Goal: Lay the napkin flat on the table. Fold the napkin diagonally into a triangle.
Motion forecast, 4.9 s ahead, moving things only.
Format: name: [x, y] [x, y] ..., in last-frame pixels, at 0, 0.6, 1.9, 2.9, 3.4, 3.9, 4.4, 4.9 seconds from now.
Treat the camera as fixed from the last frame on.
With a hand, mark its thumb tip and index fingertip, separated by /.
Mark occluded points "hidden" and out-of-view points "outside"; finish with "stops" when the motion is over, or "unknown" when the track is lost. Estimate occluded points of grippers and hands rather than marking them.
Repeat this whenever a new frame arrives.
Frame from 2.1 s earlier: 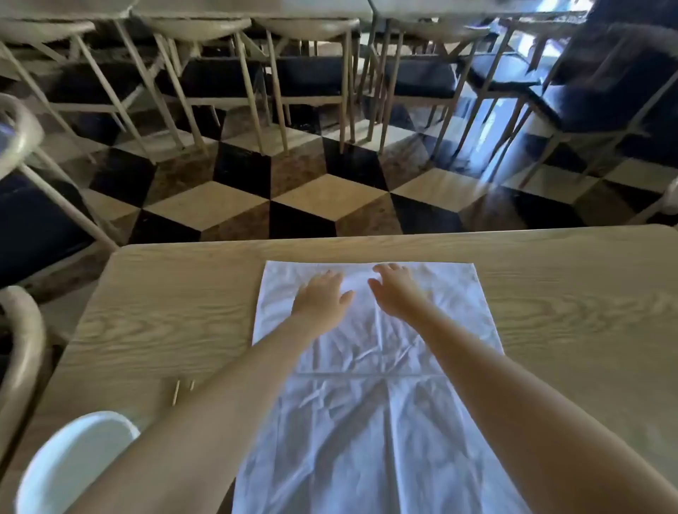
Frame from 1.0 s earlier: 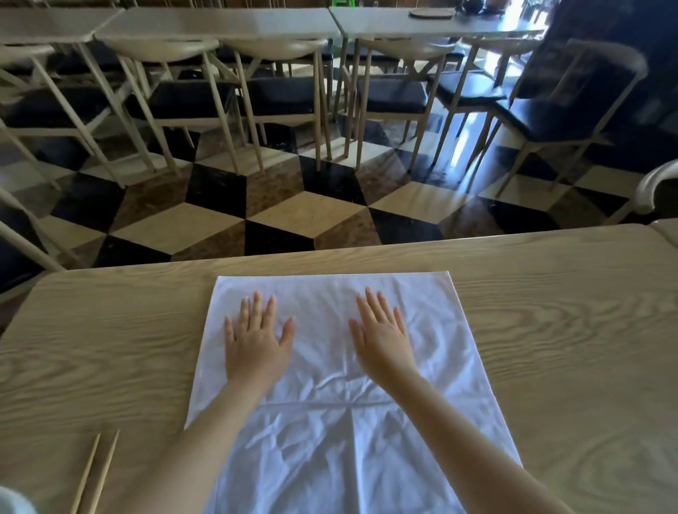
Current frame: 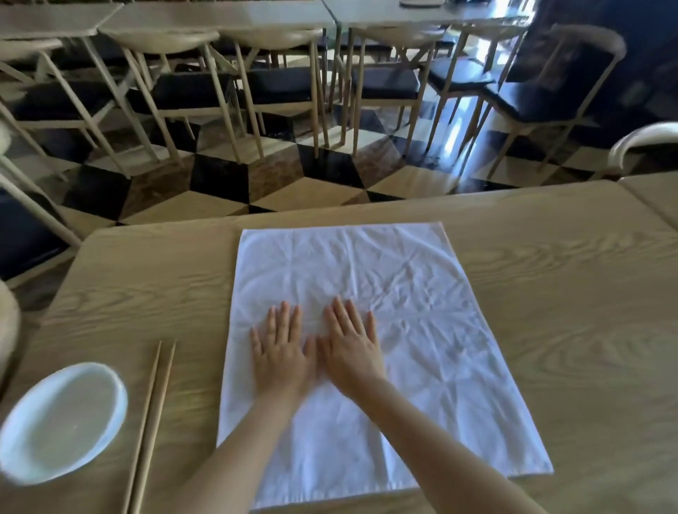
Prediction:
white cloth napkin: [366, 334] [362, 339] [359, 349] [311, 300] [304, 300] [299, 294] [292, 284] [293, 291]
left hand: [311, 340]/[297, 326] [273, 372]/[251, 337] [438, 465]/[417, 420] [233, 329]/[243, 321] [228, 324]/[235, 318] [212, 391]/[216, 378] [196, 469]/[196, 451] [197, 501]/[193, 485]
right hand: [323, 335]/[329, 303] [448, 375]/[465, 337] [501, 400]/[495, 392] [251, 233]/[256, 236] [240, 238]/[245, 239] [245, 228]/[249, 232] [231, 341]/[229, 322] [254, 450]/[245, 406]

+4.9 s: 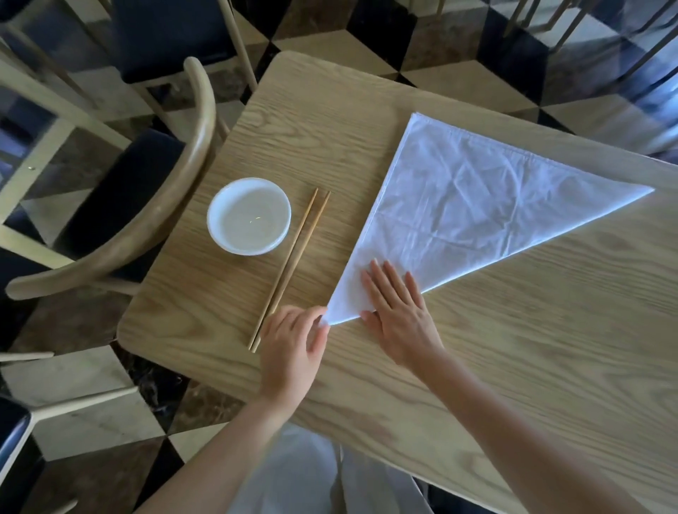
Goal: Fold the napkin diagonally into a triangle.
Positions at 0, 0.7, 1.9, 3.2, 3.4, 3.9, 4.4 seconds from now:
left hand: [322, 319]/[320, 307] [381, 306]/[372, 281] [493, 283]/[498, 251] [491, 259]/[487, 261] [492, 254]/[487, 260] [482, 261]/[498, 254] [511, 241]/[502, 209]
right hand: [365, 309]/[367, 274] [436, 257]/[438, 225] [549, 231]/[553, 203] [509, 250]/[508, 253] [508, 249]/[505, 251] [553, 239]/[545, 243] [517, 220]/[513, 192]

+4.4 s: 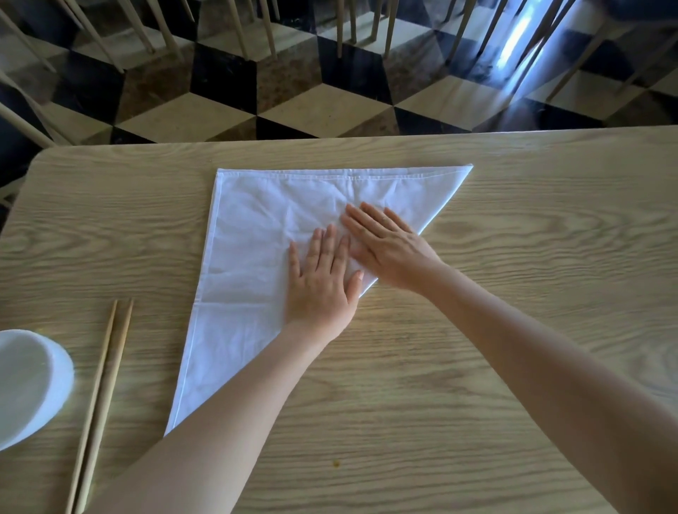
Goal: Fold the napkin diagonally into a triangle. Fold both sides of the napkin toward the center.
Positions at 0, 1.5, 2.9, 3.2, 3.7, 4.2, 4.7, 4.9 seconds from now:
white cloth napkin: [281, 249] [275, 264] [267, 279] [264, 279] [274, 281] [271, 280] [267, 278] [266, 277]
left hand: [357, 270]/[341, 236] [344, 224]/[334, 203] [232, 171]/[231, 169] [259, 172]/[263, 145] [348, 224]/[353, 187] [326, 188]/[325, 151] [345, 266]/[349, 225] [346, 284]/[355, 234]
right hand: [353, 247]/[344, 214] [372, 159]/[368, 169] [346, 279]/[347, 257] [341, 283]/[348, 252] [345, 308]/[350, 274] [364, 313]/[366, 284] [357, 316]/[359, 284] [371, 311]/[367, 292]

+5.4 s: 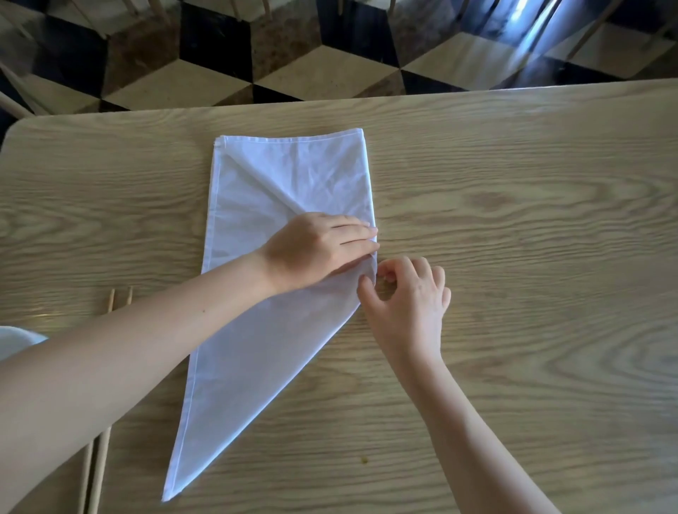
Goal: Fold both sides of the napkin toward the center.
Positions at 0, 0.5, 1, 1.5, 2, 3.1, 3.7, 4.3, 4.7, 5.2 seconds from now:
white cloth napkin: [278, 260] [279, 259] [279, 258] [280, 256] [279, 260] [283, 262] [293, 235] [288, 219] [295, 212] [295, 211]
left hand: [367, 242]/[374, 243] [364, 249]/[377, 246] [370, 246]/[376, 244] [363, 277]/[376, 253] [360, 293]/[371, 251] [279, 377]/[304, 346] [219, 292]/[221, 294] [193, 189]/[190, 191] [220, 166]/[229, 158] [203, 164]/[217, 150]
right hand: [369, 271]/[379, 277] [383, 274]/[385, 282] [387, 274]/[387, 284] [392, 278]/[393, 283] [380, 301]/[386, 267] [390, 288]/[381, 276] [385, 276]/[389, 280] [381, 273]/[383, 277] [389, 269]/[393, 280] [385, 277]/[389, 282]

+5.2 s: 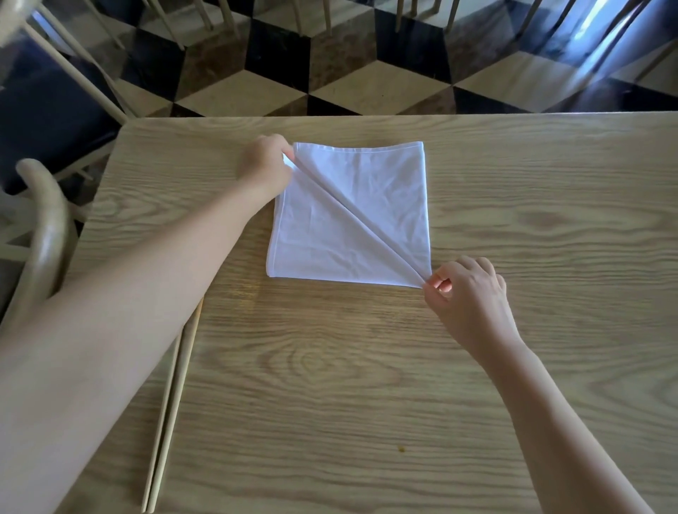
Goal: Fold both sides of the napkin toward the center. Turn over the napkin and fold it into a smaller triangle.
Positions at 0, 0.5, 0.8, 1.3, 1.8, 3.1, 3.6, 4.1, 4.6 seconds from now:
white cloth napkin: [353, 214] [352, 211] [353, 212] [351, 214] [351, 213] [357, 260] [362, 259] [364, 259] [372, 212]
left hand: [275, 167]/[288, 155] [385, 253]/[391, 216] [351, 218]/[352, 176] [313, 175]/[315, 142] [395, 281]/[400, 260] [264, 278]/[259, 275] [279, 266]/[282, 265] [274, 268]/[271, 255] [235, 196]/[226, 174]
right hand: [432, 282]/[436, 288] [392, 289]/[401, 252] [392, 286]/[404, 253] [396, 289]/[402, 255] [442, 278]/[437, 269] [457, 229]/[449, 239] [444, 223]/[447, 223] [457, 222]/[457, 208] [539, 140]/[530, 129]

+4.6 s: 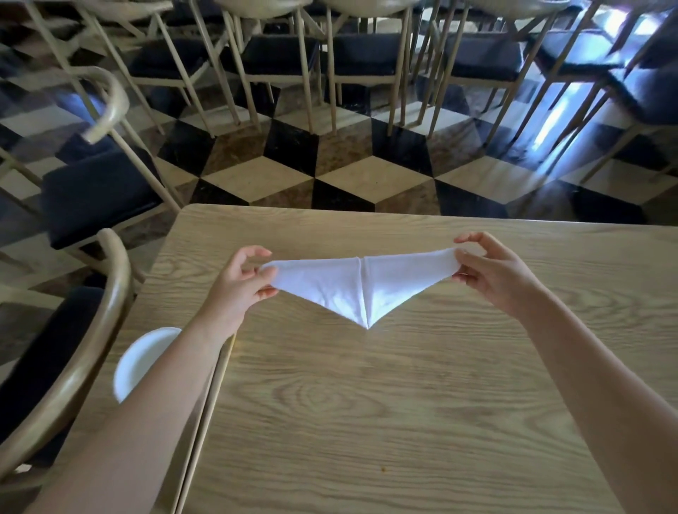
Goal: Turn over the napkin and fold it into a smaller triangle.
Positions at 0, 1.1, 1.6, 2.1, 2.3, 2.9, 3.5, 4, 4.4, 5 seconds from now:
white cloth napkin: [364, 284] [363, 333] [365, 326] [365, 327] [363, 333] stops
left hand: [276, 269]/[273, 255] [302, 304]/[300, 307] [341, 367]/[330, 358] [354, 365]/[338, 355] [354, 368]/[343, 359] [393, 386]/[364, 354] [346, 334]/[350, 312] [313, 303]/[312, 276] [351, 308]/[357, 290] [357, 322]/[370, 300]
right hand: [457, 250]/[457, 241] [425, 301]/[420, 302] [405, 366]/[404, 366] [391, 371]/[395, 379] [381, 382]/[382, 383] [370, 345]/[365, 319] [364, 347]/[373, 316] [359, 352]/[376, 323] [358, 352]/[376, 321] [361, 385]/[383, 368]

